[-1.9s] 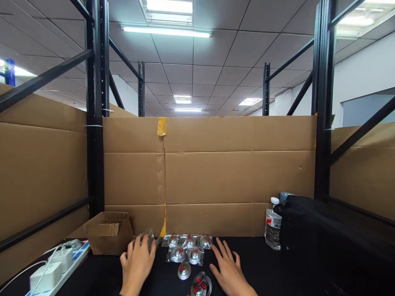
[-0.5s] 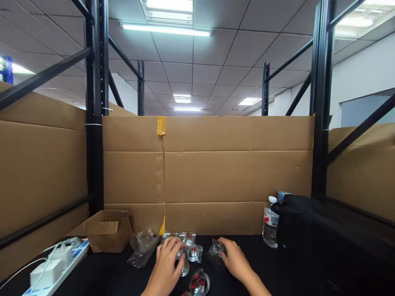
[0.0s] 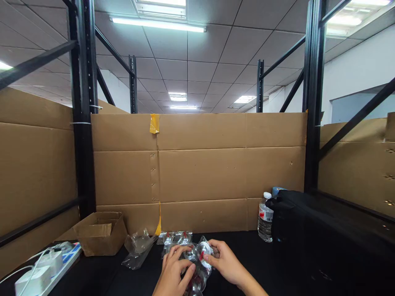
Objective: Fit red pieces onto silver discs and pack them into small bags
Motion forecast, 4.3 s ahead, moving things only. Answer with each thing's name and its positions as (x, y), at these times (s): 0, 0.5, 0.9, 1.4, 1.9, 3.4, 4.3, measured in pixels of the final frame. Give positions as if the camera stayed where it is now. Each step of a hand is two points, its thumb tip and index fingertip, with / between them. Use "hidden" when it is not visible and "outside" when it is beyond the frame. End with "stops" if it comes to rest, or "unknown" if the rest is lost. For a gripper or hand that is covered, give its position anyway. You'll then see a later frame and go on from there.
small clear plastic bag: (204, 253) (201, 272) (207, 256) (201, 254) (152, 232) hidden hidden
small clear plastic bag: (190, 252) (190, 252) (190, 252) (190, 252) (190, 252) (205, 245) (208, 247)
silver disc with red piece: (204, 255) (200, 287) stops
silver disc with red piece: (190, 252) (190, 252) (190, 252) (190, 252) (190, 252) (206, 245) hidden
left hand: (194, 266)/(194, 272) (193, 273)/(196, 255) (191, 274)/(195, 252) (188, 264)/(198, 257) (150, 244)/(156, 238) (167, 253)/(172, 244) (186, 261)/(191, 238)
right hand: (203, 258)/(203, 257) (204, 263)/(201, 263) (208, 244)/(207, 234) (205, 248)/(205, 233) (205, 255)/(200, 242) (210, 254)/(205, 247) (211, 252)/(212, 252)

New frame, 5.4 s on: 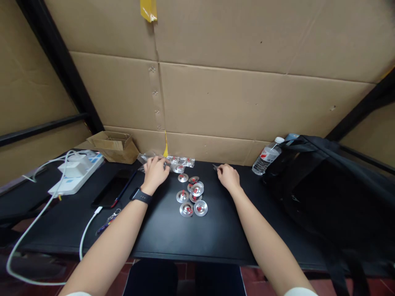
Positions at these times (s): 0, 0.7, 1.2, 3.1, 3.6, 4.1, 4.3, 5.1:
silver disc with red piece: hidden (216, 176) (213, 173) (213, 173) (212, 174) (213, 178) (208, 183) (207, 185)
silver disc with red piece: hidden hidden (217, 175) (219, 175) (218, 176) (219, 178) (217, 180) (214, 191)
right hand: (219, 169)/(218, 171) (222, 167)/(219, 169) (231, 158)/(228, 158) (216, 179)/(214, 172) (215, 180)/(211, 172) (216, 183)/(213, 178) (212, 185)/(210, 181) (193, 173)/(190, 168)

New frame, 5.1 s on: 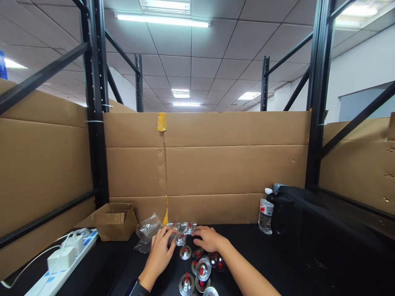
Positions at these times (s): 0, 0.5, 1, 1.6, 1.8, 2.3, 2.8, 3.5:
small clear plastic bag: (189, 228) (186, 229) (189, 230) (199, 237) (203, 237) (200, 240) stops
left hand: (173, 238)/(178, 234) (173, 240)/(178, 234) (173, 240)/(178, 235) (195, 251)/(197, 239) (194, 250)/(196, 241) (190, 244)/(192, 241) (188, 239)/(190, 241) (195, 247)/(195, 243)
right hand: (196, 243)/(191, 236) (193, 238)/(188, 228) (196, 233)/(193, 226) (202, 236)/(200, 237) (208, 236)/(206, 235) (206, 242)/(207, 239) stops

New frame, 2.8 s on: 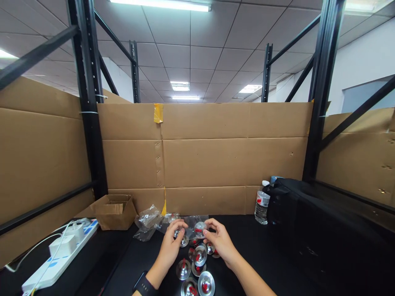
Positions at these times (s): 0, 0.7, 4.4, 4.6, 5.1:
small clear plastic bag: (196, 227) (197, 228) (221, 223) stops
silver disc: (200, 229) (199, 230) (198, 234) (200, 234) (217, 227)
left hand: (185, 228)/(187, 229) (192, 235)/(192, 231) (195, 241)/(197, 234) (191, 236)/(191, 235) (189, 232)/(183, 236)
right hand: (202, 230)/(204, 227) (202, 232)/(203, 230) (195, 249)/(199, 228) (196, 247)/(202, 230) (209, 235)/(214, 223)

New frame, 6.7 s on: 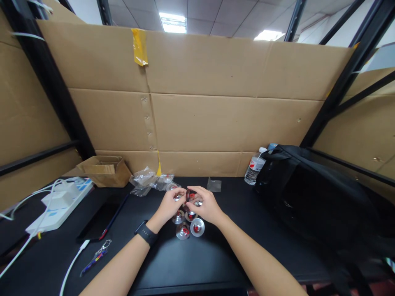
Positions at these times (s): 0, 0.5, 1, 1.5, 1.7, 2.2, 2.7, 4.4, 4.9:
silver disc: (188, 196) (192, 192) (201, 191) (210, 194) (211, 195) (214, 188) (188, 195) (222, 202) (222, 202)
small red piece: (187, 198) (189, 197) (176, 195) (170, 203) (170, 205) (173, 204) hidden (163, 204) (163, 204)
left hand: (188, 196)/(189, 195) (186, 197)/(188, 191) (177, 196)/(177, 198) (168, 203)/(168, 204) (167, 205)/(168, 206) (170, 203)/(171, 204) (188, 195)/(188, 194) unknown
right hand: (188, 205)/(186, 189) (193, 201)/(192, 186) (200, 198)/(196, 184) (212, 202)/(206, 190) (212, 203)/(206, 192) (213, 195)/(210, 185) (189, 203)/(190, 189) unknown

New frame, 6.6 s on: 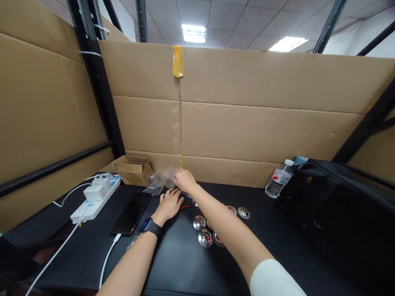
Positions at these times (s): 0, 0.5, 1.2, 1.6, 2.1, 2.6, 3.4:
small clear plastic bag: (190, 192) (188, 191) (200, 196) (218, 203) (228, 194) (215, 207) (171, 180)
silver disc with red piece: (190, 192) (188, 191) (203, 199) (221, 214) (242, 227) stops
left hand: (182, 197)/(183, 191) (180, 194)/(183, 189) (198, 195)/(198, 191) (213, 204)/(211, 202) (215, 205)/(217, 199) (212, 199)/(207, 197) (181, 187)/(186, 178)
right hand: (174, 176)/(174, 177) (190, 199)/(191, 189) (204, 192)/(201, 187) (222, 195)/(219, 195) (240, 188)/(236, 185) (225, 199)/(224, 190) (228, 197)/(224, 191)

